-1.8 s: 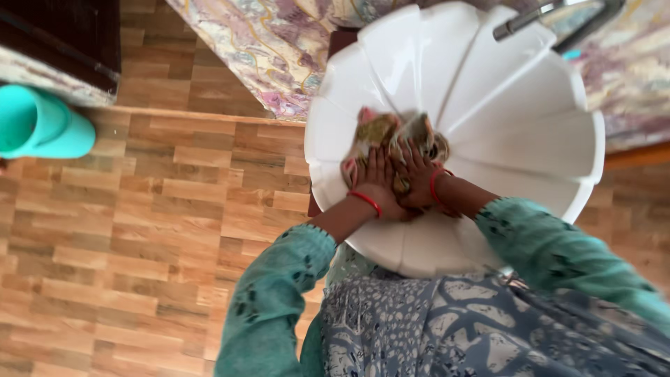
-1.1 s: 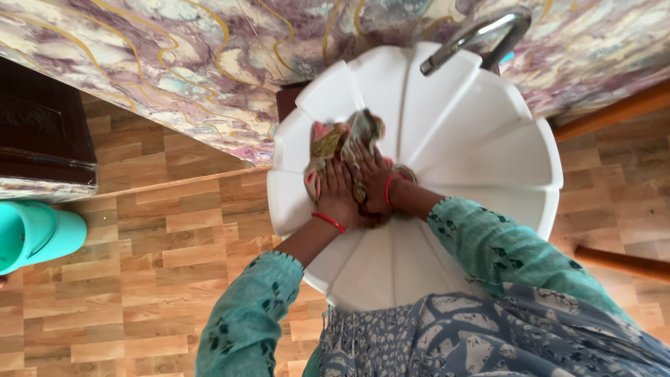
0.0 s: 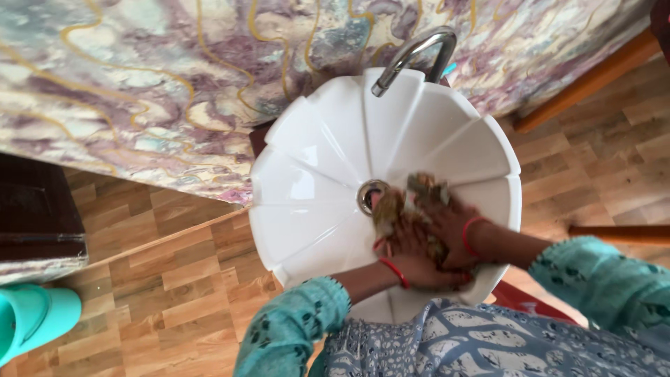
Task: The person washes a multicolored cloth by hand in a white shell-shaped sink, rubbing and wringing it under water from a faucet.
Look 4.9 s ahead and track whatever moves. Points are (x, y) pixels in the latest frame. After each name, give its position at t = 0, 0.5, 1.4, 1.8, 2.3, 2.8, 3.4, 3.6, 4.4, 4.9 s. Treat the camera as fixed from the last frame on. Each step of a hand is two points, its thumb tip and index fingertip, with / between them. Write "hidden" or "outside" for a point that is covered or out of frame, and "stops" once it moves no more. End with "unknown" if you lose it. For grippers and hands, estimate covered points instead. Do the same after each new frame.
multicolored cloth: (417, 220) (407, 92) (330, 234) (289, 130) (341, 193) (432, 195) (361, 110) (389, 141) (328, 216) (303, 135)
left hand: (460, 288)/(421, 226) (437, 146)/(399, 101) (352, 293)/(321, 239) (305, 181)/(285, 132) (370, 254)/(338, 197) (460, 255)/(430, 199) (389, 160)/(360, 118) (402, 176)/(387, 143) (359, 271)/(334, 229) (313, 192)/(299, 144)
right hand: (447, 268)/(417, 217) (416, 132)/(404, 93) (346, 282)/(328, 236) (301, 181)/(297, 135) (355, 236)/(345, 195) (450, 235)/(431, 195) (381, 154)/(368, 110) (411, 175)/(394, 133) (359, 257)/(336, 224) (306, 185)/(307, 143)

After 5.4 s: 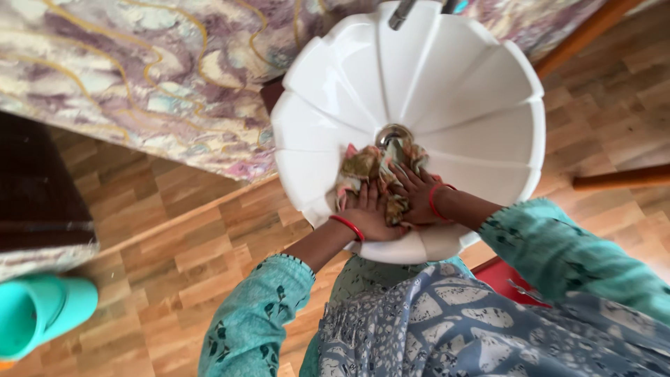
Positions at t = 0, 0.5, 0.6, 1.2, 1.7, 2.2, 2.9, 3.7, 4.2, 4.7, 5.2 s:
multicolored cloth: (383, 178) (463, 139) (450, 110) (387, 59) (379, 163) (357, 86) (384, 130) (454, 55) (420, 73) (369, 186) (344, 83)
left hand: (407, 233)/(383, 190) (480, 191)/(460, 141) (465, 170)/(450, 123) (389, 108)/(383, 68) (398, 223)/(386, 179) (371, 153)/(356, 97) (401, 192)/(383, 131) (462, 126)/(445, 64) (433, 130)/(427, 74) (400, 244)/(373, 190) (372, 134)/(345, 82)
right hand: (403, 223)/(391, 185) (480, 172)/(467, 139) (468, 149)/(457, 113) (393, 100)/(395, 61) (396, 212)/(389, 173) (357, 138)/(362, 92) (392, 181)/(391, 138) (454, 104)/(458, 51) (422, 120)/(430, 76) (388, 229)/(375, 189) (360, 135)/(354, 86)

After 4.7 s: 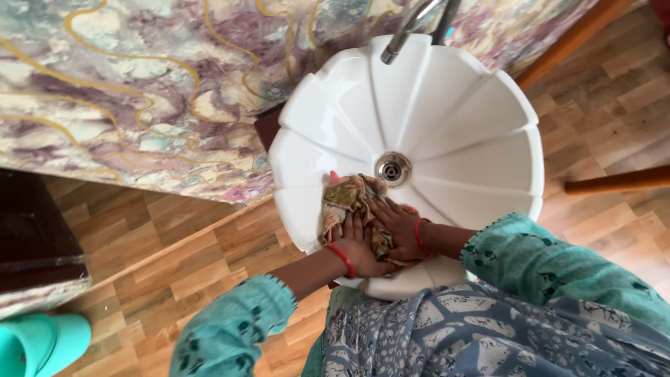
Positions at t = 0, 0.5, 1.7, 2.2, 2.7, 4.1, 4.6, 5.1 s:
multicolored cloth: (363, 215) (334, 120) (461, 193) (420, 98) (441, 171) (352, 156) (326, 198) (341, 119)
left hand: (396, 271)/(367, 219) (364, 166)/(335, 119) (483, 250)/(459, 202) (459, 137)/(421, 103) (491, 202)/(440, 170) (383, 199)/(356, 160) (359, 247)/(328, 206) (366, 166)/(341, 124)
right hand: (385, 256)/(370, 217) (352, 168)/(344, 122) (486, 237)/(461, 193) (448, 125)/(422, 92) (483, 198)/(447, 161) (407, 192)/(374, 163) (356, 235)/(339, 203) (358, 160)/(348, 118)

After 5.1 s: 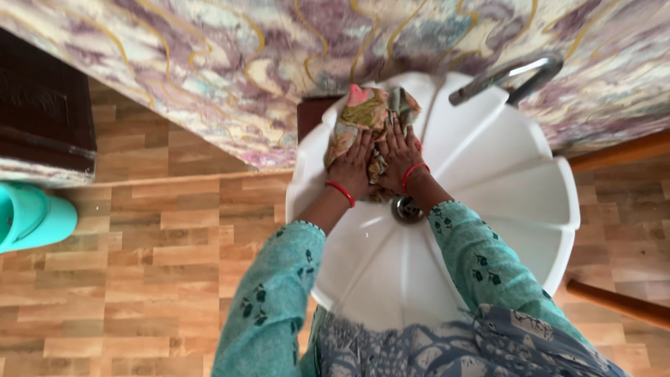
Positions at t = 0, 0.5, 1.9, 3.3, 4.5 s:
multicolored cloth: (374, 131) (393, 114) (445, 138) (367, 97) (485, 193)
left hand: (381, 187)/(372, 137) (396, 169)/(392, 121) (449, 193)/(443, 145) (361, 149)/(363, 112) (485, 247)/(489, 198)
right hand: (376, 178)/(381, 132) (396, 158)/(402, 122) (454, 179)/(456, 137) (366, 147)/(372, 104) (486, 229)/(490, 188)

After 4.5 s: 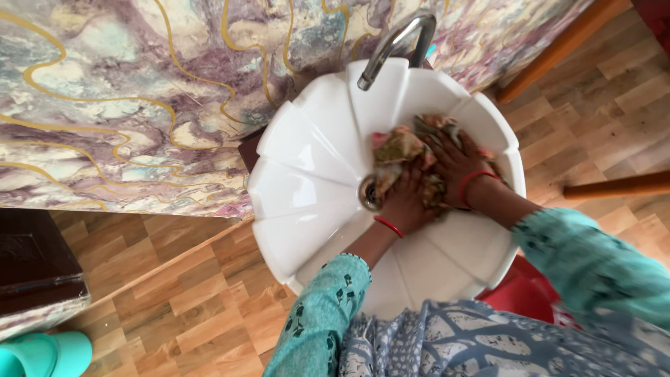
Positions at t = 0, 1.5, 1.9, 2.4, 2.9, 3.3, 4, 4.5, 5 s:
multicolored cloth: (424, 162) (317, 199) (315, 110) (341, 185) (438, 228) (389, 158) (370, 241) (282, 166) (361, 228)
left hand: (444, 211)/(429, 166) (336, 265)/(318, 210) (331, 182)/(318, 121) (370, 246)/(351, 192) (476, 290)/(443, 225) (439, 193)/(397, 154) (416, 284)/(372, 247) (304, 216)/(285, 181) (395, 285)/(364, 233)
right hand: (436, 195)/(426, 157) (333, 247)/(328, 201) (330, 157)/(323, 110) (364, 234)/(356, 183) (470, 270)/(443, 223) (412, 176)/(372, 146) (407, 272)/(372, 240) (305, 201)/(283, 169) (395, 258)/(374, 225)

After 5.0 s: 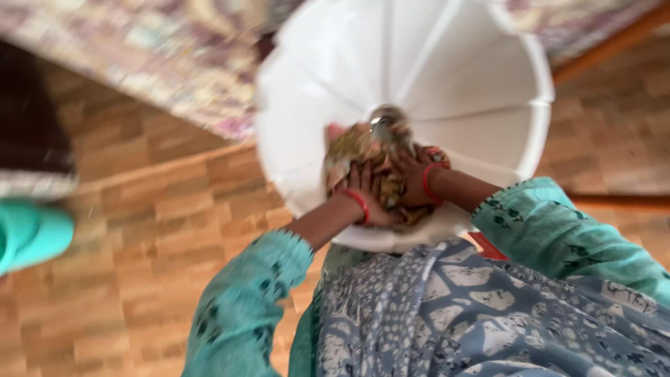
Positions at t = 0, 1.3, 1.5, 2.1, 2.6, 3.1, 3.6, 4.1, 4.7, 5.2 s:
multicolored cloth: (381, 168) (386, 160) (382, 191) (342, 39) (391, 143) (462, 119) (411, 27) (445, 128) (335, 116) (392, 36)
left hand: (403, 226)/(382, 173) (408, 224)/(397, 174) (412, 249)/(382, 199) (345, 109)/(341, 53) (417, 205)/(396, 146) (485, 184)/(465, 125) (415, 87)/(410, 33) (457, 178)/(448, 136) (350, 177)/(338, 124) (409, 100)/(390, 52)
right hand: (405, 205)/(392, 170) (414, 210)/(398, 167) (407, 233)/(392, 196) (353, 84)/(347, 36) (410, 177)/(399, 141) (486, 151)/(464, 117) (433, 58)/(427, 23) (470, 166)/(469, 125) (344, 165)/(343, 125) (402, 78)/(407, 35)

